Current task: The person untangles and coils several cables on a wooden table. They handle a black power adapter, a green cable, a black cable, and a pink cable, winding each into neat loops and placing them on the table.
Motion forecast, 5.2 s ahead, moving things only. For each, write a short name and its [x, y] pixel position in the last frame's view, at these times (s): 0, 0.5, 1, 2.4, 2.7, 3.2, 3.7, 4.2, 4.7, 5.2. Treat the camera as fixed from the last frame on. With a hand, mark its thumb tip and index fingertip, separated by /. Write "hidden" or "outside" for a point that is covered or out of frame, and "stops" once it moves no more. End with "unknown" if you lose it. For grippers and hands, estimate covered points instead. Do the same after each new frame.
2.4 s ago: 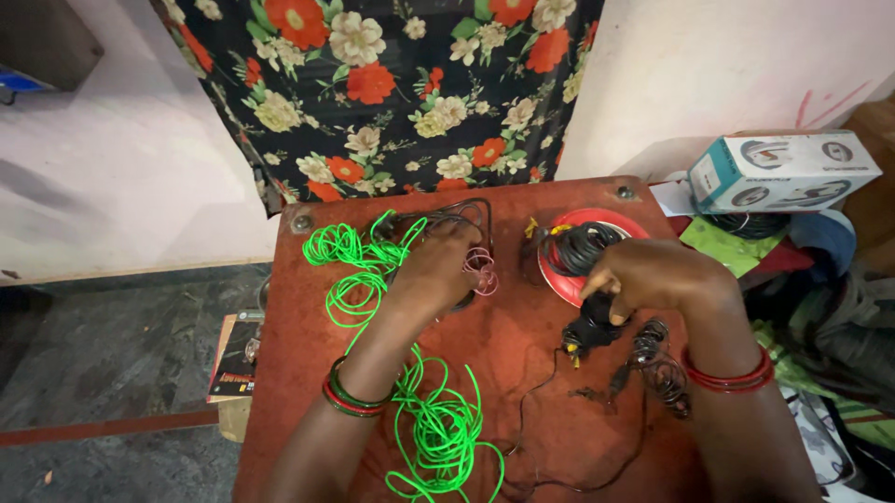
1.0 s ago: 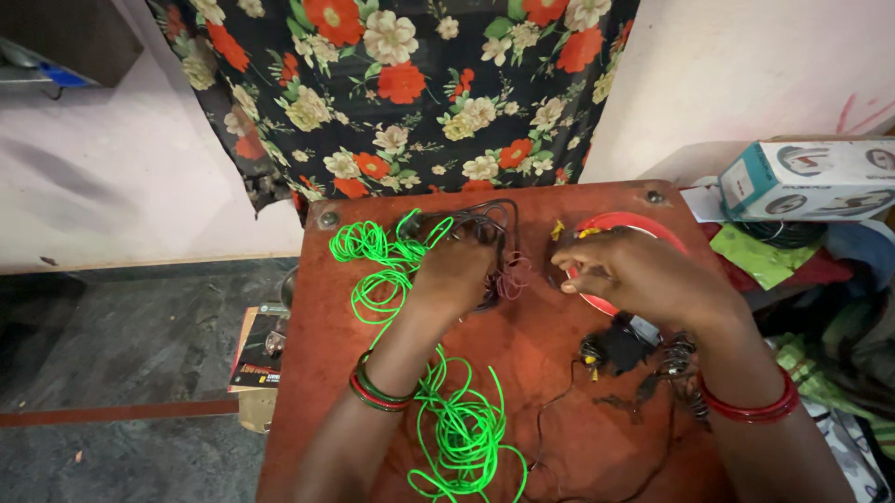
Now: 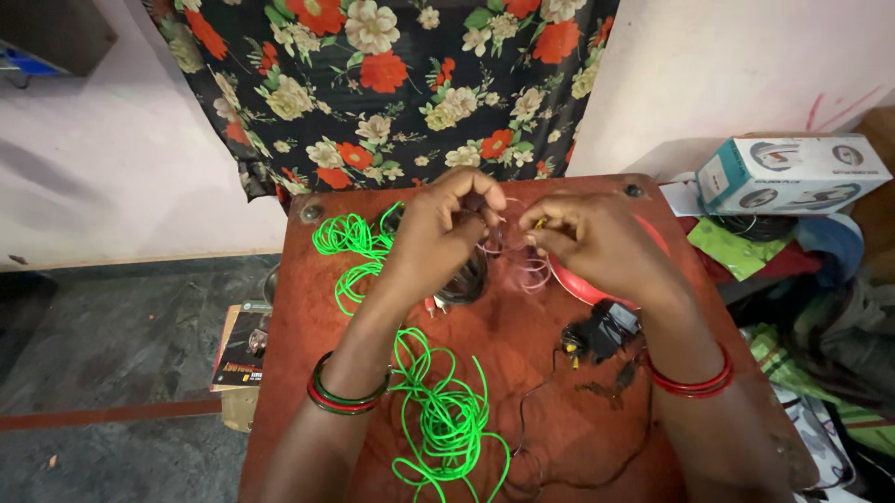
thin pink cable: [517, 254] [511, 230] [501, 226] [495, 296] [491, 298] [501, 281] [488, 292] [499, 283] [490, 289] [490, 280]
left hand: [482, 225]/[497, 207] [465, 193]/[480, 162] [458, 191]/[477, 156] [509, 207]/[518, 197] [506, 203]/[511, 204] [504, 199]/[510, 184] [503, 194]/[499, 187] [508, 195]/[515, 180] [503, 204]/[509, 191] [504, 194]/[514, 176]
right hand: [536, 239]/[530, 226] [537, 225]/[528, 196] [539, 224]/[536, 213] [555, 188]/[554, 187] [536, 199]/[531, 197] [529, 187]/[532, 190] [522, 209]/[519, 176] [543, 188]/[537, 178] [531, 199]/[526, 186] [541, 180]/[532, 179]

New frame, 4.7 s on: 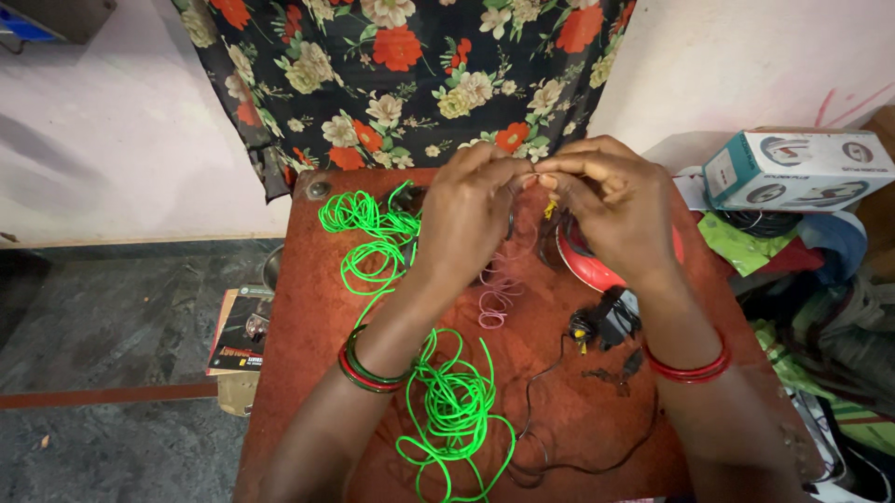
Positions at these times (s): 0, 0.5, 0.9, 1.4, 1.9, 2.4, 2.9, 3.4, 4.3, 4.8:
thin pink cable: [502, 268] [502, 259] [501, 265] [499, 253] [513, 257] [496, 277] [513, 259] [516, 243] [520, 226] [510, 243]
left hand: [519, 182]/[526, 168] [521, 171]/[532, 152] [523, 179]/[534, 155] [515, 166]/[519, 151] [529, 180]/[537, 162] [524, 186]/[533, 166] [521, 178]/[529, 164] [528, 175]/[537, 156] [531, 169]/[540, 154] [523, 179]/[528, 164]
right hand: [548, 177]/[543, 164] [559, 157]/[549, 157] [558, 167]/[553, 159] [546, 179]/[537, 166] [568, 163]/[560, 155] [557, 177]/[550, 166] [558, 172]/[549, 157] [566, 160]/[555, 156] [575, 160]/[565, 158] [557, 171]/[554, 162]

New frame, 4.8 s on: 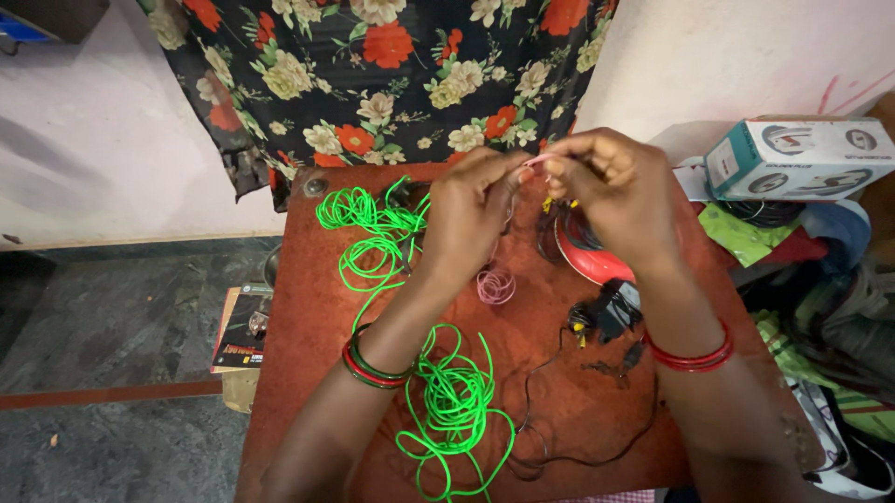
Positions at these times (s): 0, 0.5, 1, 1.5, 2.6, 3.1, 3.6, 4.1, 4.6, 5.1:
thin pink cable: [506, 238] [505, 250] [499, 217] [496, 231] [489, 217] [496, 212] [513, 197] [511, 200] [495, 238] [532, 145]
left hand: [518, 173]/[524, 158] [515, 174]/[526, 156] [508, 161]/[518, 147] [539, 142]/[545, 130] [528, 135]/[538, 125] [504, 139]/[527, 126] [526, 131]/[532, 121] [525, 138]/[534, 122] [525, 157]/[535, 142] [522, 141]/[526, 124]
right hand: [553, 164]/[549, 155] [548, 172]/[541, 156] [544, 155]/[539, 148] [567, 150]/[563, 131] [563, 137]/[561, 127] [560, 144]/[562, 105] [557, 129]/[555, 126] [564, 124]/[560, 119] [558, 146]/[554, 127] [560, 142]/[557, 130]

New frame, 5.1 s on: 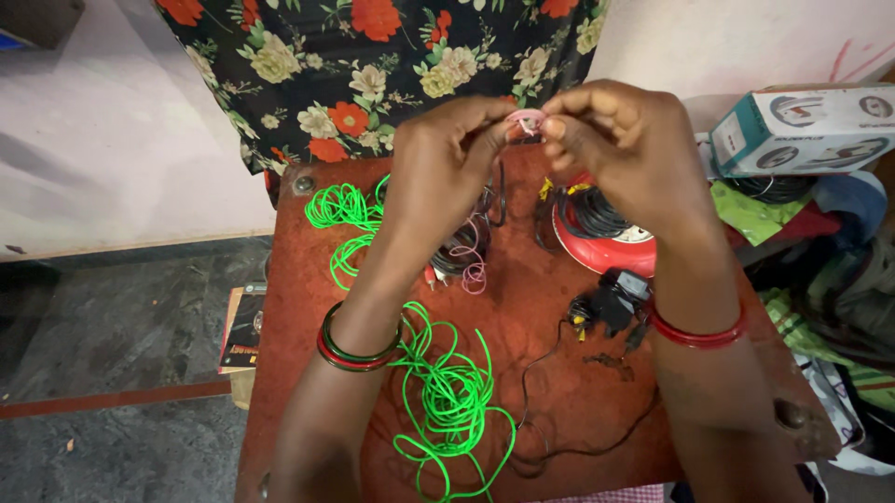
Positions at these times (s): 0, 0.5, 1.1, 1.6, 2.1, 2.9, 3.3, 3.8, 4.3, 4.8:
thin pink cable: [520, 129] [543, 128] [534, 127] [531, 130] [498, 170] [488, 196] [497, 203] [491, 201] [495, 199] [497, 209]
left hand: [510, 125]/[513, 106] [525, 139]/[526, 114] [520, 130]/[525, 106] [513, 128]/[520, 110] [490, 169]/[503, 164] [483, 196]/[487, 195] [489, 206]/[491, 197] stops
right hand: [549, 124]/[546, 112] [562, 105]/[555, 100] [555, 124]/[548, 110] [551, 143]/[544, 126] [506, 156]/[505, 156] [499, 198]/[496, 193] [508, 198]/[503, 190] [503, 201]/[500, 188] [507, 192]/[498, 191] [505, 200]/[502, 192]

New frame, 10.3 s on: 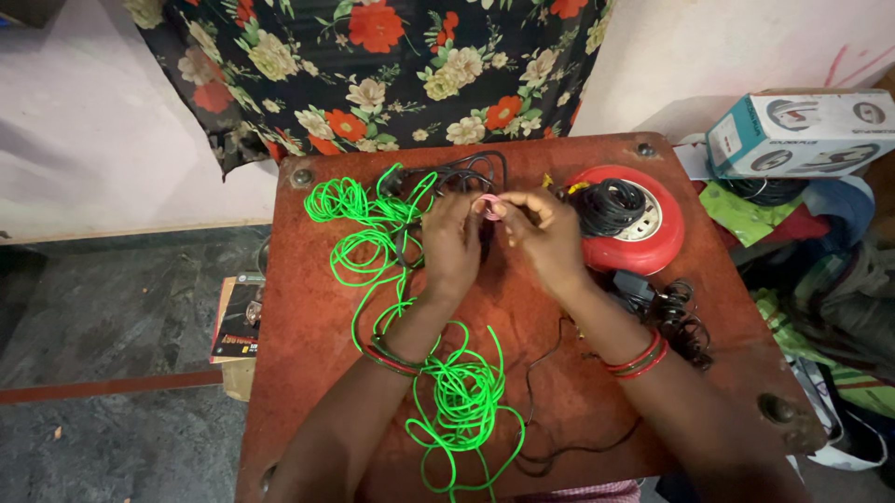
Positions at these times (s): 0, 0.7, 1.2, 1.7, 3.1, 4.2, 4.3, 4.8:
thin pink cable: [491, 207] [497, 208] [493, 213] [490, 206] [496, 211] [503, 192] [497, 195] [496, 212]
right hand: [500, 207]/[496, 199] [501, 203]/[496, 196] [502, 208]/[499, 195] [500, 211]/[498, 199] [501, 207]/[500, 193] [516, 193]/[511, 188] [511, 200]/[505, 197] [500, 208]/[495, 201]

